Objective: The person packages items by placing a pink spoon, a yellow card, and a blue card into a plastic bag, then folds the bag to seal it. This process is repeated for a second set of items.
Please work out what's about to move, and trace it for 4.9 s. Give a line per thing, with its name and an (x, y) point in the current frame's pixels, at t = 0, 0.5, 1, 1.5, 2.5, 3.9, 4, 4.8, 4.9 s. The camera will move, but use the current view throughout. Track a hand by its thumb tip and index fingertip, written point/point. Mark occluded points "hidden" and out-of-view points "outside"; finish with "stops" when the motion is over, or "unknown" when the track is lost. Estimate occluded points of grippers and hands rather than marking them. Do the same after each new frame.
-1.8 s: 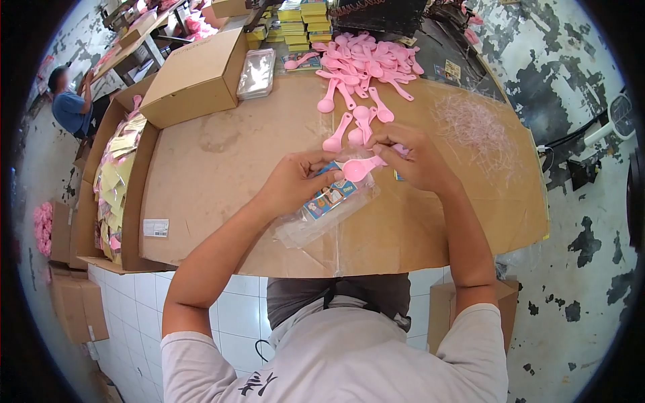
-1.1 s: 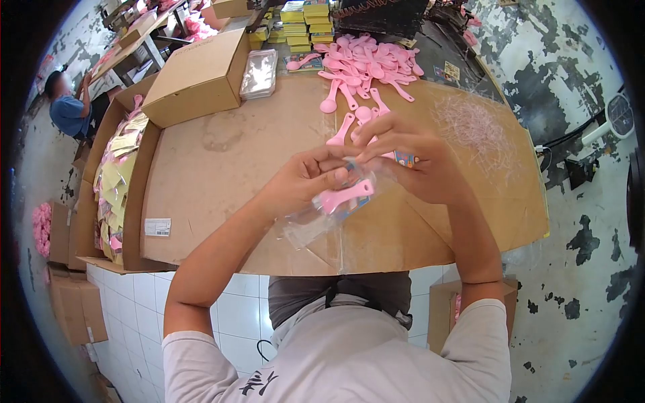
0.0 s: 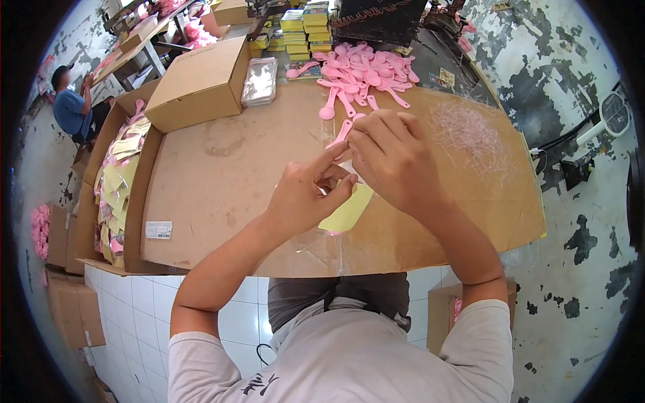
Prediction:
clear plastic bag: (346, 204) (347, 189) (353, 184) (355, 183) (358, 187) (195, 104) hidden hidden hidden
blue picture card with yellow back: (347, 209) (347, 192) (352, 186) (355, 184) (357, 186) (195, 104) hidden hidden hidden
pink plastic spoon: (336, 231) (345, 215) (355, 212) (357, 210) (360, 212) hidden hidden hidden hidden
clear plastic bag: (317, 221) (317, 221) (317, 221) (317, 221) (317, 221) (317, 221) (317, 221) (338, 197) (337, 196)
left hand: (349, 180)/(349, 144) (342, 167)/(346, 147) (341, 154)/(344, 146) (343, 160)/(348, 155) (337, 161)/(346, 160) (180, 127)/(175, 119) (143, 128)/(138, 117) (334, 187)/(331, 172) (337, 188)/(331, 176)
right hand: (358, 152)/(358, 136) (468, 111)/(464, 109) (446, 128)/(442, 115) (364, 167)/(358, 159) (379, 168)/(373, 166) (493, 139)/(488, 134) (491, 142)/(485, 135) (475, 160)/(477, 157) (472, 151)/(470, 146)

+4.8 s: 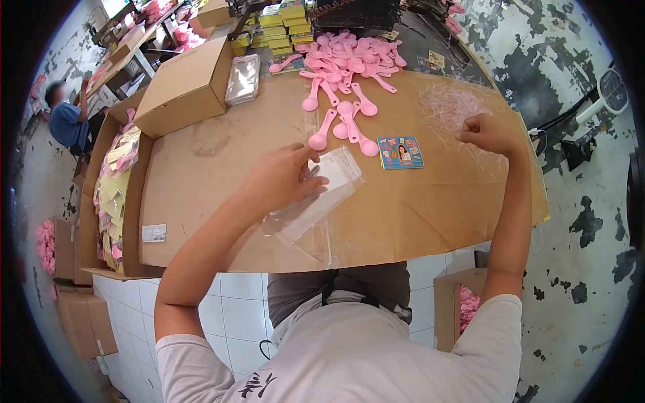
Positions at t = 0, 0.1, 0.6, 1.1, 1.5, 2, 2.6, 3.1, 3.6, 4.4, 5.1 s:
blue picture card with yellow back: (400, 152) (400, 152) (400, 152) (400, 152) (400, 152) (400, 152) (400, 152) (396, 150) (350, 157) (301, 188) (305, 187)
pink plastic spoon: (365, 101) (365, 101) (365, 101) (365, 101) (365, 101) (365, 101) (365, 101) (365, 101) (365, 101) (359, 95) (354, 136)
left hand: (317, 178)/(313, 164) (320, 179)/(314, 168) (315, 162)/(313, 156) (316, 163)/(318, 158) (320, 167)/(321, 153) (320, 172)/(322, 154) (323, 173)/(328, 159) (322, 172)/(327, 160) (323, 170)/(325, 148) (319, 161)/(319, 143) (326, 167)/(328, 146)
right hand: (468, 142)/(470, 139) (462, 131)/(460, 127) (457, 116)/(453, 111) (437, 131)/(429, 115) (409, 151)/(402, 132) (420, 133)/(418, 130) (497, 111)/(493, 94) (406, 143)/(404, 130) (359, 152)/(355, 141) (353, 120)/(354, 115) (348, 130)/(354, 95)

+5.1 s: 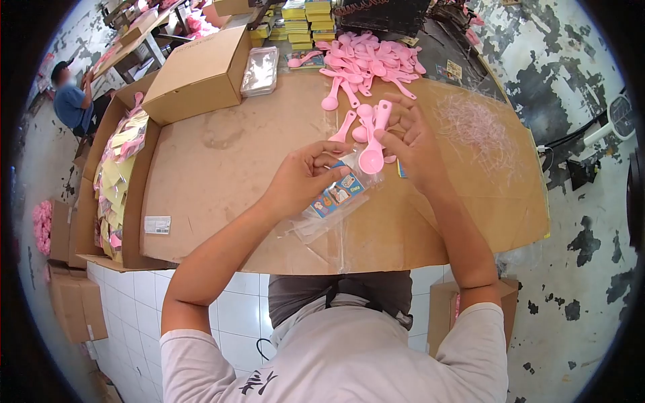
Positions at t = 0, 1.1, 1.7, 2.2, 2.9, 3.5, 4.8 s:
clear plastic bag: (335, 195) (346, 181) (345, 194) (342, 201) (339, 186) (347, 178) (356, 183)
blue picture card with yellow back: (337, 193) hidden (344, 202) (340, 209) (338, 188) (347, 179) (356, 183)
pink plastic spoon: (376, 141) (351, 200) (340, 229) (328, 236) (337, 216) (350, 206) (361, 210)
left hand: (347, 170)/(350, 149) (341, 162)/(349, 133) (351, 170)/(356, 137) (349, 178)/(352, 146) (338, 155)/(345, 152) (337, 150)/(344, 148) (341, 163)/(348, 153)
right hand: (374, 136)/(381, 100) (383, 159)/(378, 151) (372, 142)/(375, 131) (364, 140)/(367, 126) (506, 137)/(503, 120) (363, 157)/(355, 148) (371, 162)/(363, 153)

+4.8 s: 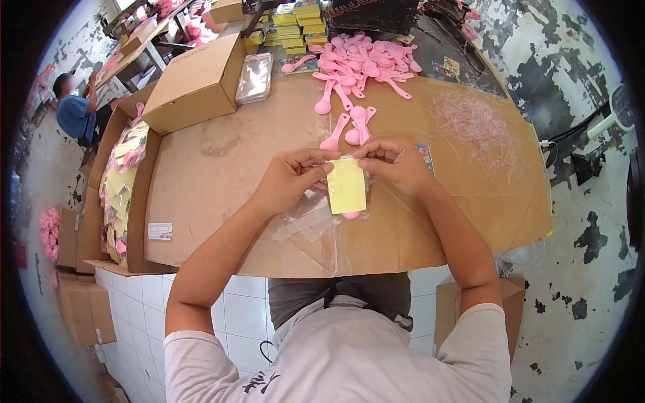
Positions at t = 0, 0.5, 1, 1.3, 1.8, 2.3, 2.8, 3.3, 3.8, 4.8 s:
clear plastic bag: (347, 186) (342, 176) (110, 152) hidden hidden hidden hidden hidden hidden hidden
blue picture card with yellow back: (347, 186) (342, 176) (110, 156) hidden hidden hidden hidden hidden hidden hidden
pink plastic spoon: (351, 214) (348, 203) (111, 128) hidden hidden hidden hidden hidden hidden hidden
clear plastic bag: (307, 210) (307, 210) (307, 210) (329, 193) (325, 192) (319, 193) (321, 194) (328, 191) (325, 188) (332, 199)
blue picture card with yellow back: (423, 157) (423, 157) (423, 157) (415, 162) (383, 161) (381, 148) (381, 153) (342, 173) (320, 185) (329, 197)
pink plastic spoon: (361, 123) (361, 123) (361, 123) (361, 123) (361, 123) (361, 123) (361, 123) (361, 123) (362, 126) (373, 152)
left hand: (331, 168)/(339, 157) (333, 168)/(337, 157) (149, 158)/(162, 134) (323, 175)/(319, 161) (335, 165)/(332, 158) (342, 161)/(337, 127) (345, 166)/(342, 134) (345, 168)/(347, 140) (339, 161)/(341, 139) (346, 169)/(350, 157)
right hand: (361, 165)/(354, 157) (362, 174)/(350, 148) (421, 156)/(419, 138) (418, 153)/(418, 141) (387, 154)/(385, 147) (388, 140)/(384, 135) (388, 144)/(382, 131) (369, 154)/(360, 147) (376, 137)/(366, 122) (388, 130)/(391, 113)

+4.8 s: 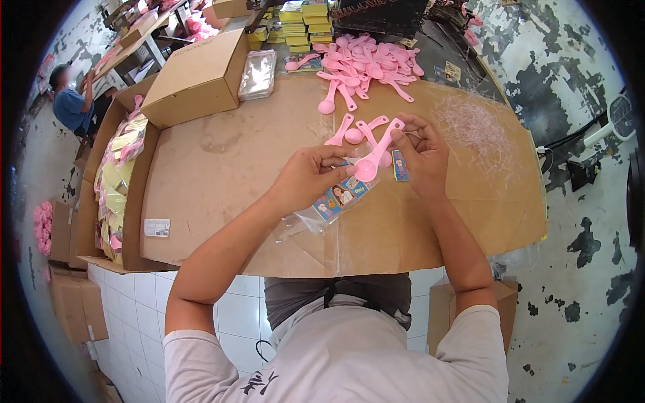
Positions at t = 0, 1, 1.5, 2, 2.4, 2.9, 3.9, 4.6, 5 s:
clear plastic bag: (338, 198) (349, 175) (345, 197) (340, 206) (335, 194) (343, 188) (356, 179) (358, 186) (357, 188)
blue picture card with yellow back: (341, 196) (340, 205) (340, 210) (336, 217) (331, 203) (342, 196) (358, 183) (361, 189) (361, 191)
pink plastic spoon: (377, 153) (379, 166) (361, 184) (363, 190) (355, 177) (358, 168) (370, 157) (372, 162) (370, 163)
left hand: (352, 170)/(355, 157) (357, 180)/(365, 137) (359, 176)/(362, 140) (357, 181)/(355, 144) (351, 168)/(353, 135) (351, 158)/(356, 153) (342, 157)/(346, 149) (340, 162)/(350, 154) (344, 161)/(349, 154)
right hand: (394, 132)/(397, 116) (406, 146)/(405, 137) (372, 150)/(370, 132) (357, 146)/(356, 133) (472, 122)/(468, 122) (480, 140)/(477, 124) (379, 155)/(374, 150) (387, 163)/(377, 159) (382, 165)/(375, 162)

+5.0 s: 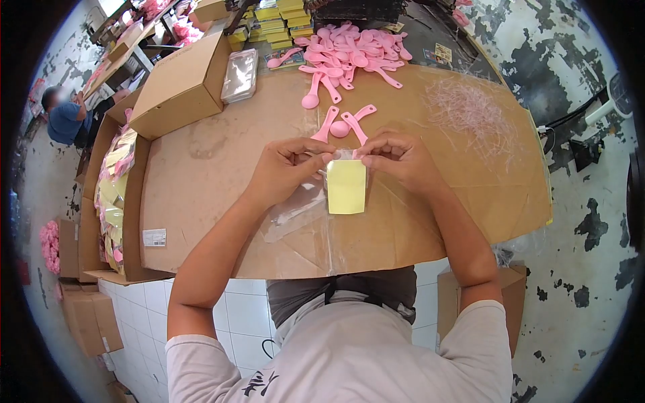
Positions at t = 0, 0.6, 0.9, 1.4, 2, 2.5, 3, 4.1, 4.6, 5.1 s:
clear plastic bag: (347, 182) (341, 180) (145, 143) hidden hidden hidden hidden hidden hidden hidden
blue picture card with yellow back: (347, 187) (341, 183) (143, 145) hidden hidden hidden hidden hidden hidden hidden
pink plastic spoon: (356, 156) (351, 149) (161, 127) hidden hidden hidden hidden hidden hidden hidden
clear plastic bag: (299, 209) (299, 209) (299, 209) (315, 190) (306, 189) (291, 184) (291, 186) (308, 200) (307, 194) (310, 200)
blue picture card with yellow back: (384, 166) (384, 166) (384, 166) (404, 163) (334, 183) (324, 183) (337, 150) (293, 198) (278, 196) (288, 204)
pink plastic spoon: (358, 130) (358, 130) (358, 130) (358, 130) (358, 130) (358, 130) (358, 130) (358, 130) (356, 128) (343, 141)
left hand: (326, 158)/(332, 150) (324, 172)/(327, 161) (152, 176)/(157, 158) (311, 173)/(306, 159) (315, 171)/(312, 160) (296, 151)/(301, 141) (306, 147)/(317, 155) (325, 173)/(328, 167) (322, 165)/(326, 160) (327, 167)/(333, 164)
right hand: (367, 158)/(359, 155) (363, 170)/(351, 139) (396, 133)/(396, 119) (410, 149)/(410, 136) (360, 181)/(358, 171) (358, 174)/(348, 166) (368, 145)/(365, 129) (347, 154)/(344, 145) (355, 114)/(356, 95) (359, 127)/(364, 100)

